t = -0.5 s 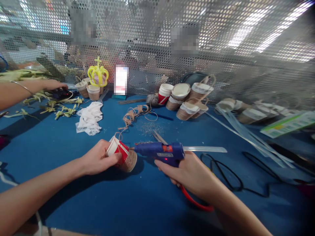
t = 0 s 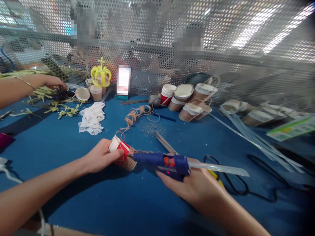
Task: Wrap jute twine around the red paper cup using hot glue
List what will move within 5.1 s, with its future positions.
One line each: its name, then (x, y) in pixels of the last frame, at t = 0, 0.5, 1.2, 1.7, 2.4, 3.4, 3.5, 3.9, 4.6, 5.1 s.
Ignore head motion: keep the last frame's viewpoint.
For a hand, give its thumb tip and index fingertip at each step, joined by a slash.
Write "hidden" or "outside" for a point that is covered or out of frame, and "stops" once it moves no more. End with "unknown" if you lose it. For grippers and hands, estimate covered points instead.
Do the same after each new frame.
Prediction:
red paper cup partly wrapped in twine: (123, 153) (123, 152) (124, 154) (125, 154) (125, 155) (128, 162) (129, 165) (130, 167) (129, 170) (129, 170)
blue hot glue gun: (165, 163) (165, 165) (162, 152) (163, 143) (172, 129) (176, 136) stops
left hand: (125, 152)/(129, 158) (125, 153)/(130, 158) (124, 155)/(120, 162) (124, 156)/(117, 162) (124, 157)/(114, 164) (128, 165)/(117, 172) (127, 168)/(119, 175) (127, 172)/(117, 178) (131, 164)/(124, 171) (131, 166)/(127, 171)
right hand: (162, 170)/(162, 177) (160, 167)/(161, 178) (154, 161)/(161, 167) (154, 152)/(165, 164) (172, 130)/(177, 138) (133, 141)/(129, 144) (131, 150)/(128, 149) (131, 145)/(126, 153) (142, 143)/(142, 148) (145, 141)/(144, 146)

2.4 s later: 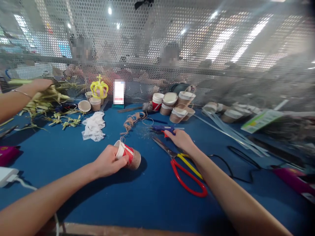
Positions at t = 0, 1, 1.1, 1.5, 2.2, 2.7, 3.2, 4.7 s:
red paper cup partly wrapped in twine: (127, 155) (131, 160) (132, 162) stops
left hand: (127, 157)/(119, 164) (131, 162)/(123, 169) (131, 164)/(125, 171) (131, 169)/(124, 174) (134, 161)/(129, 168) (134, 162)/(131, 167) (135, 163)/(134, 168) (133, 165)/(127, 173)
right hand: (165, 132)/(170, 138) (135, 140)/(131, 144) (134, 148)/(131, 148) (133, 144)/(129, 152) (141, 142)/(142, 146) (143, 140)/(143, 145) (141, 142)/(140, 146) (134, 149)/(137, 154)

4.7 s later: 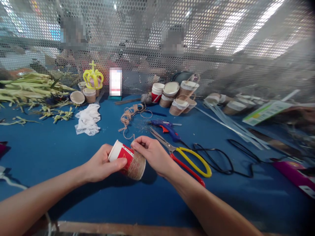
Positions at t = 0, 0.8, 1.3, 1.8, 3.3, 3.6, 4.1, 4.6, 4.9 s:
red paper cup partly wrapped in twine: (127, 161) (123, 144) (123, 142) (123, 141) (127, 145) (125, 143) stops
blue hot glue gun: (166, 127) (166, 127) (166, 127) (166, 127) (164, 127) (164, 115) (166, 144) (161, 150) (160, 153)
left hand: (128, 161)/(121, 169) (127, 145)/(131, 140) (126, 149)/(131, 145) (124, 134)/(131, 135) (129, 137)/(127, 149) (127, 134)/(124, 148) (126, 133)/(126, 147) (126, 135)/(128, 145) (126, 133)/(129, 146)
right hand: (130, 143)/(133, 149) (132, 145)/(134, 131) (136, 139)/(138, 132) (138, 142)/(143, 148) (166, 130)/(167, 127) (169, 126)/(169, 120) (155, 152)/(159, 159) (160, 151)/(153, 158) (158, 153)/(152, 161)

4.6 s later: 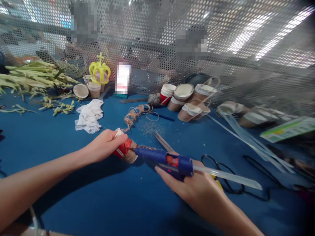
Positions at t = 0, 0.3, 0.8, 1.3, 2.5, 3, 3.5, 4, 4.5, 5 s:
blue hot glue gun: (168, 161) (167, 164) (166, 167) (166, 168) hidden (167, 166) (173, 158) (172, 157) (171, 161) (169, 164)
left hand: (128, 138)/(129, 149) (128, 136)/(130, 150) (127, 136)/(128, 149) (127, 136)/(128, 150) (129, 140)/(124, 156) (128, 140)/(128, 156) (130, 142)/(123, 158) (129, 143)/(119, 157) (129, 143)/(118, 157) (128, 142)/(122, 158)

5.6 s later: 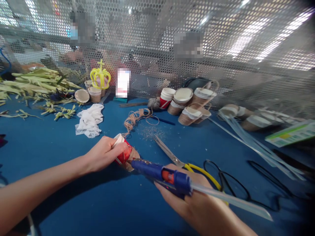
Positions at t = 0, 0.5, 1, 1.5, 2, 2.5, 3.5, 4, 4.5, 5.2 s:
red paper cup partly wrapped in twine: (126, 153) (126, 154) (126, 155) (126, 155) (126, 154) (126, 148) (134, 175) (131, 167) (128, 165) (133, 168)
blue hot glue gun: (165, 176) (171, 162) (169, 157) (170, 159) (170, 167) (184, 132) (179, 140) stops
loose bundle of jute twine: (133, 119) (133, 119) (133, 119) (133, 119) (133, 119) (133, 119) (137, 121) stops
left hand: (126, 144)/(126, 160) (128, 147)/(117, 161) (126, 149)/(111, 157) (126, 148)/(112, 159) (128, 147)/(119, 161) (126, 135)/(120, 149) (133, 178)/(119, 188) (136, 158)/(132, 163) (135, 154)/(128, 160) (136, 163)/(133, 169)
right hand: (163, 179)/(158, 183) (161, 165)/(165, 175) (158, 164)/(169, 176) (159, 165)/(171, 176) (159, 173)/(168, 182) (176, 137)/(180, 146) (135, 146)/(121, 145) (150, 137)/(148, 140) (151, 136)/(150, 139) (145, 138)/(145, 143)

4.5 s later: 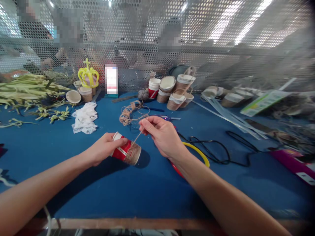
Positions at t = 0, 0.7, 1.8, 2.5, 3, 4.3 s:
red paper cup partly wrapped in twine: (126, 149) (130, 150) (129, 152) (122, 139) (126, 134) (130, 155)
left hand: (130, 139)/(126, 146) (132, 146)/(131, 152) (128, 153)/(117, 163) (123, 127)/(126, 132) (126, 136)/(133, 133) (134, 145)/(125, 154)
right hand: (141, 121)/(141, 124) (137, 124)/(138, 129) (131, 134)/(132, 139) (133, 129)/(134, 130) (135, 129)/(132, 126) (128, 134)/(115, 136)

